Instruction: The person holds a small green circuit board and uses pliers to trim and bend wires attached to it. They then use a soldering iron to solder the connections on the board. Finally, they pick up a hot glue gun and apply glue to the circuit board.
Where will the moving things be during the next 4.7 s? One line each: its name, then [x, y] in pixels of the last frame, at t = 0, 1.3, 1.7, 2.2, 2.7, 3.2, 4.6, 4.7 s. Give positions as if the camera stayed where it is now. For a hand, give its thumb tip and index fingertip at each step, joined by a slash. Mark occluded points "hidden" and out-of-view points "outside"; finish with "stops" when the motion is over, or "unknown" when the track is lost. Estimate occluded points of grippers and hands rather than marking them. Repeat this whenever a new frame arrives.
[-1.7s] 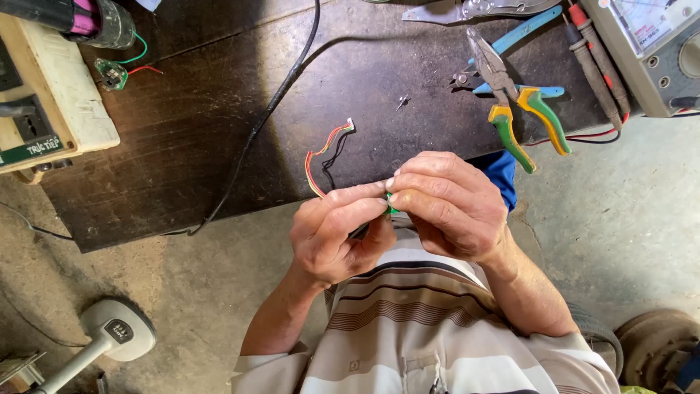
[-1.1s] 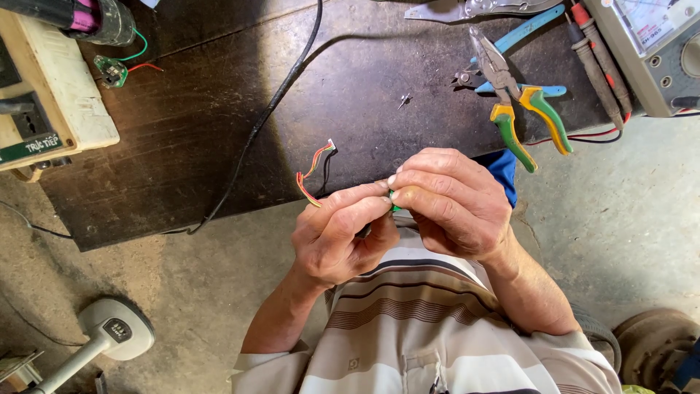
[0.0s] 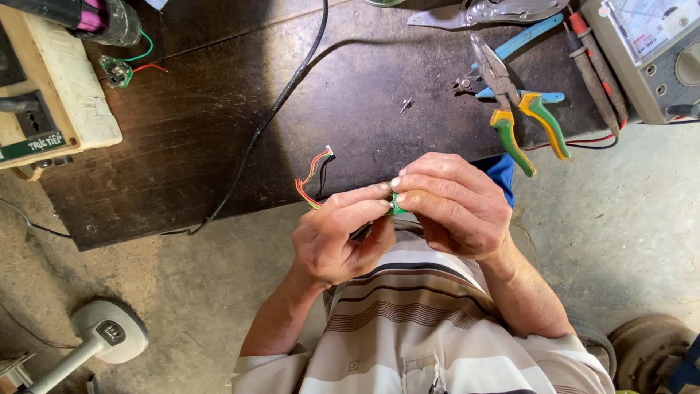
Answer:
small green circuit board with multicolored wires: [396, 204] [391, 200] [392, 199] [385, 193] [386, 196] [388, 203] [385, 198] [384, 197]
left hand: [387, 204]/[389, 203] [382, 203]/[388, 199] [382, 200]/[389, 197] [378, 197]/[373, 193] [379, 199]/[378, 194] [380, 199]/[382, 198] [385, 214]/[383, 217] [386, 211]/[383, 215]
right hand: [400, 194]/[394, 202] [385, 192]/[389, 195] [388, 186]/[392, 192] [396, 182]/[393, 188] [391, 190]/[388, 193] [392, 199]/[388, 200] [405, 197]/[395, 207] [403, 198]/[393, 205]

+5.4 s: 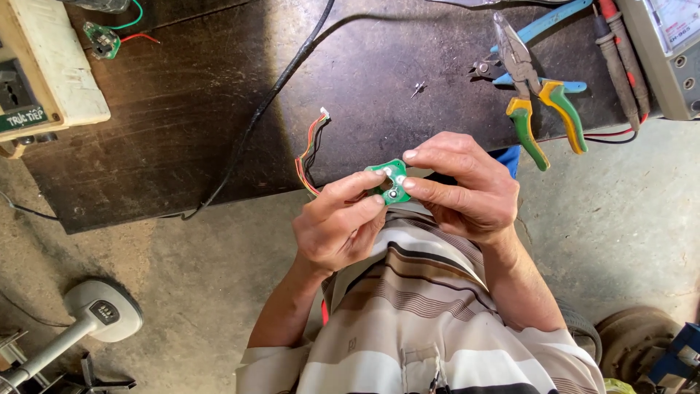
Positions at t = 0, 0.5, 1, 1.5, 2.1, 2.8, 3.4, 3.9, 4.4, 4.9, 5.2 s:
small green circuit board with multicolored wires: [390, 182] [389, 178] [390, 178] [392, 182] [389, 176] [400, 151] [353, 150] [348, 153] [354, 154] [360, 152] [361, 151]
pliers with green and yellow handles: [527, 86] [527, 86] [527, 86] [527, 86] [527, 86] [527, 86] [527, 86] [527, 86] [599, 21] [593, 26] [593, 26]
blue-handled wire cutters: [497, 65] [497, 65] [497, 65] [497, 65] [497, 65] [497, 65] [497, 65] [497, 65] [497, 65] [510, 67] [565, 57]
left hand: [385, 199]/[386, 202] [382, 196]/[383, 197] [388, 185]/[377, 186] [373, 185]/[373, 171] [367, 174]/[368, 161] [340, 161]/[324, 124] [369, 156]/[341, 121] [361, 164]/[353, 132] [364, 168]/[359, 119] [365, 164]/[362, 127] [366, 165]/[363, 125]
right hand: [405, 184]/[402, 189] [404, 185]/[409, 182] [402, 178]/[405, 180] [408, 171]/[414, 177] [406, 157]/[405, 161] [423, 141]/[426, 130] [408, 167]/[415, 156] [506, 105]/[541, 81] [560, 62]/[591, 47] [503, 98]/[533, 63] [586, 82]/[580, 68]

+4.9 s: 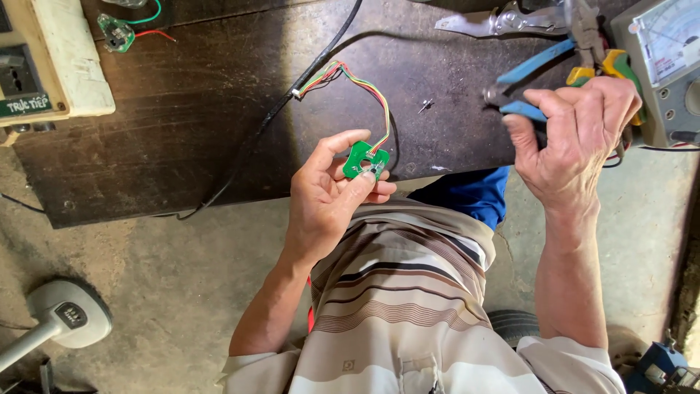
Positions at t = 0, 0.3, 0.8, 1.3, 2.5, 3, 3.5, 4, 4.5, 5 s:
small green circuit board with multicolored wires: [366, 162] [367, 161] [376, 160] [379, 165] [383, 166] [385, 167] [385, 166] [382, 157] [376, 151] [391, 169]
blue-handled wire cutters: [514, 92] [566, 88] [506, 182] [441, 191] [437, 178] [433, 182] [432, 181] [437, 169] [492, 108] [490, 107]
left hand: [371, 174]/[370, 138] [372, 175]/[370, 137] [386, 172]/[376, 134] [391, 176]/[380, 139] [394, 175]/[384, 141] [393, 177]/[388, 145] [394, 176]/[387, 146] [392, 165]/[384, 135] [381, 164]/[379, 124] [396, 183]/[397, 141]
right hand: [505, 120]/[532, 91] [582, 111]/[575, 98] [535, 201]/[488, 182] [428, 194]/[453, 187] [444, 168]/[432, 144] [435, 186]/[427, 155] [436, 178]/[425, 159] [432, 169]/[431, 148] [467, 102]/[507, 84] [407, 178]/[422, 137]

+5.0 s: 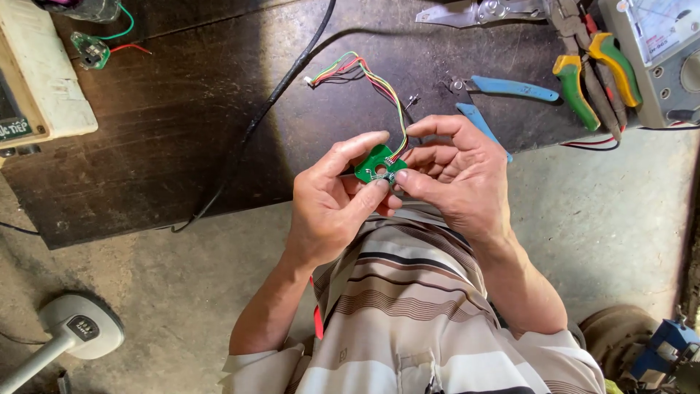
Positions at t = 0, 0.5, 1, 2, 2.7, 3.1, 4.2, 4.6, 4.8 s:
small green circuit board with multicolored wires: [381, 167] [385, 169] [385, 168] [389, 169] [386, 173] [384, 170] [351, 136] [359, 133] [358, 133]
left hand: [387, 182]/[384, 138] [392, 181]/[393, 141] [391, 179]/[392, 139] [397, 180]/[394, 139] [388, 182]/[393, 144] [389, 184]/[394, 141] [354, 154]/[364, 130] [359, 150]/[368, 131] [359, 149]/[370, 132]
right hand: [398, 176]/[411, 133] [401, 170]/[413, 146] [404, 177]/[408, 155] [400, 177]/[408, 159] [401, 181]/[408, 161] [400, 182]/[406, 163] [597, 88]/[606, 92] [554, 97]/[604, 81] [585, 83]/[611, 86]

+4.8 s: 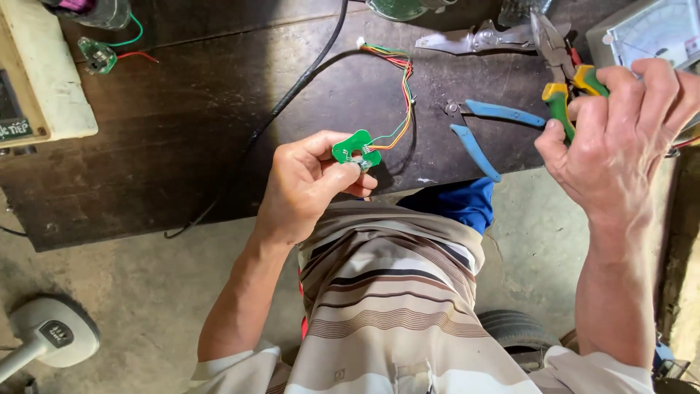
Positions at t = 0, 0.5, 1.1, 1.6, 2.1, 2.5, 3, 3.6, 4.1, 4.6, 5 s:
small green circuit board with multicolored wires: [357, 151] [357, 156] [360, 163] [360, 163] [360, 162] [360, 163] [361, 166] [360, 161] [364, 165] [386, 189] [389, 200]
pliers with green and yellow handles: [567, 74] [513, 143] [453, 180] [444, 174] [446, 173] [445, 174] [446, 175] [467, 170] [558, 104] [552, 111] [552, 111]
left hand: [357, 166]/[368, 150] [355, 170]/[367, 161] [357, 181]/[369, 172] [356, 183]/[367, 175] [355, 183]/[366, 174] [357, 182]/[366, 174] [355, 186]/[370, 173] [355, 178]/[368, 167] [365, 180]/[372, 167] [389, 202]/[396, 183] [390, 212]/[398, 196]
right hand: [568, 114]/[591, 118] [500, 163]/[543, 159] [490, 150]/[500, 176] [456, 139]/[494, 167] [456, 135]/[489, 163] [454, 136]/[492, 166] [454, 142]/[496, 167] [466, 126]/[509, 155] [547, 117]/[581, 127] [412, 202]/[422, 169] [401, 209]/[420, 171]

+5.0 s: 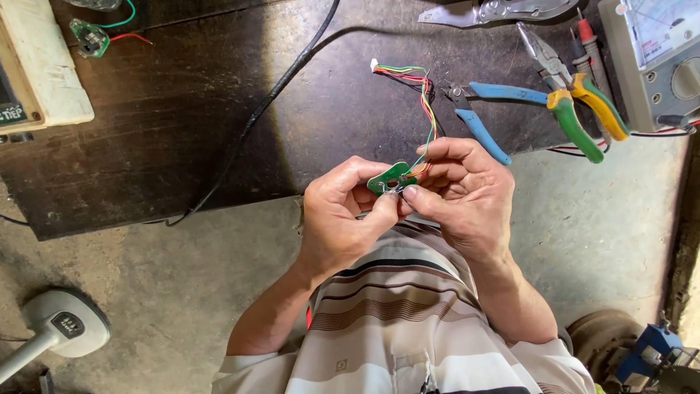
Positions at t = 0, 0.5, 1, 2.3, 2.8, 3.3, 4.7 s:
small green circuit board with multicolored wires: [392, 181] [390, 183] [384, 178] [385, 182] [390, 182] [395, 200] [406, 185]
left hand: [393, 193]/[401, 176] [390, 195]/[399, 177] [385, 197]/[393, 175] [382, 205]/[390, 185] [384, 200]/[388, 184] [381, 204]/[388, 193] [392, 185]/[404, 177]
right hand: [405, 190]/[424, 151] [401, 193]/[416, 167] [397, 192]/[410, 171] [407, 188]/[412, 172] [406, 190]/[417, 171] [399, 198]/[415, 192] [397, 183]/[418, 170]

